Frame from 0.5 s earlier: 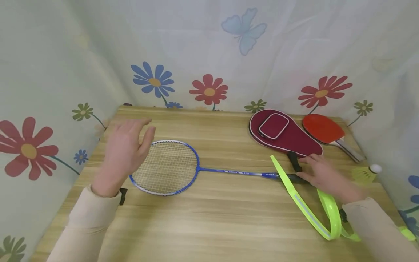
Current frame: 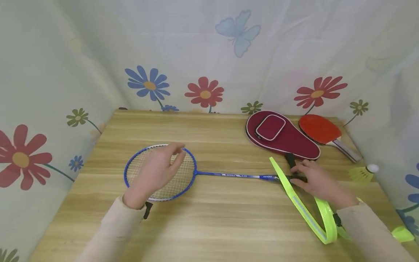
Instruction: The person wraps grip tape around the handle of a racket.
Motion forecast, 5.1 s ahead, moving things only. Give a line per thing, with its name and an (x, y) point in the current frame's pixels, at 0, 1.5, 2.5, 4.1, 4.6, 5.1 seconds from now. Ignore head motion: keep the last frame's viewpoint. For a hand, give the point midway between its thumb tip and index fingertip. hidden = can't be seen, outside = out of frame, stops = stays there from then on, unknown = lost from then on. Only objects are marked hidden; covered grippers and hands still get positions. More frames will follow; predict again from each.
blue badminton racket: (225, 175) (190, 128) (243, 46) (232, 38) (244, 38) (202, 28)
neon yellow grip tape: (328, 220) (328, 220) (328, 220) (342, 219) (295, 190) (264, 194)
left hand: (182, 149) (233, 163) (245, 164) (230, 148) (239, 152) (235, 139)
right hand: (286, 176) (253, 163) (240, 150) (370, 201) (298, 155) (259, 165)

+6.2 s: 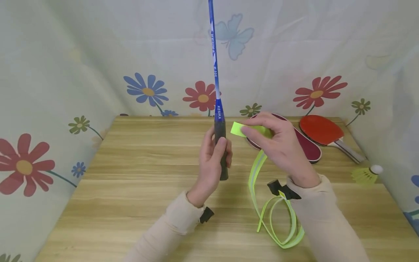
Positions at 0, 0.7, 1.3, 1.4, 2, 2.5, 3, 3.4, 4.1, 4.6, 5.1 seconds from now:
blue badminton racket: (213, 41) (226, 49) (227, 50) (224, 50) (227, 54) (239, 58) (238, 59) (251, 56) (243, 53) (251, 58) (244, 56)
neon yellow grip tape: (253, 182) (238, 178) (239, 179) (239, 179) (235, 180) (234, 184) (233, 186) (236, 180) (233, 183) (234, 180) (237, 178)
left hand: (220, 132) (220, 136) (220, 136) (219, 137) (220, 141) (224, 148) (227, 144) (228, 138) stops
right hand: (237, 128) (223, 125) (225, 127) (226, 127) (227, 131) (224, 135) (225, 140) (226, 136) (231, 133) stops

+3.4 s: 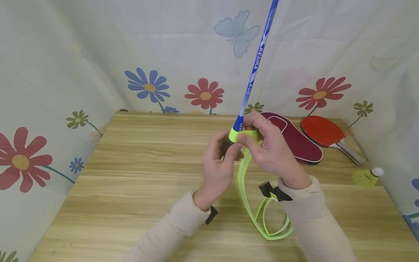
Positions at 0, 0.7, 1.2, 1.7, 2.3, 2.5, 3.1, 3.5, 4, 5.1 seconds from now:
blue badminton racket: (260, 54) (251, 51) (259, 57) (252, 54) (253, 55) (252, 58) (261, 53) (250, 53) (249, 50) (242, 55)
neon yellow grip tape: (241, 180) (237, 184) (239, 180) (242, 178) (239, 182) (239, 183) (238, 181) (235, 195) (239, 189) (254, 187)
left hand: (233, 138) (233, 137) (231, 135) (232, 135) (232, 143) (230, 147) (238, 142) (235, 147) (237, 145) (230, 146)

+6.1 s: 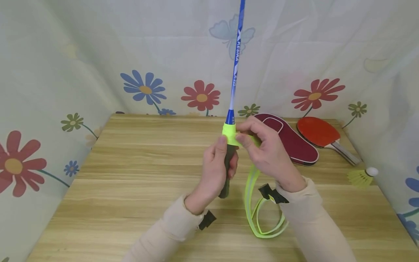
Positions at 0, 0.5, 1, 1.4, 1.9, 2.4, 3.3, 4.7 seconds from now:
blue badminton racket: (238, 47) (243, 47) (247, 51) (249, 51) (250, 48) (253, 53) (240, 49) (246, 46)
left hand: (228, 143) (227, 146) (228, 149) (227, 152) (233, 150) (234, 146) (229, 145) (236, 147)

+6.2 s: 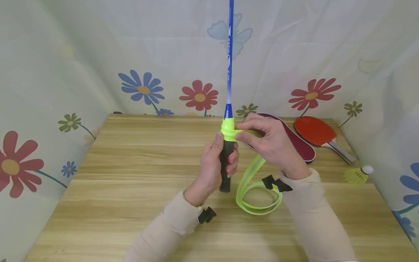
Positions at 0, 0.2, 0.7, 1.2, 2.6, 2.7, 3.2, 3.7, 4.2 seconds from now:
blue badminton racket: (230, 44) (230, 44) (238, 44) (242, 47) (245, 45) (239, 44) (245, 44) (235, 42) (233, 41)
left hand: (224, 140) (223, 140) (225, 144) (227, 147) (238, 142) (237, 142) (235, 142) (233, 142) (231, 144)

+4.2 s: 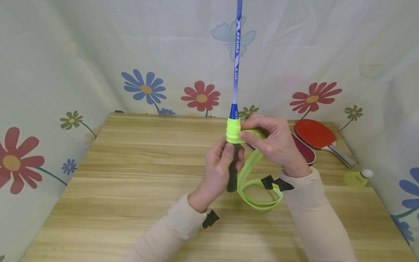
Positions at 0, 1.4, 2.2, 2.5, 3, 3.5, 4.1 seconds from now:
blue badminton racket: (238, 42) (244, 44) (246, 43) (257, 44) (245, 42) (244, 44) (233, 43)

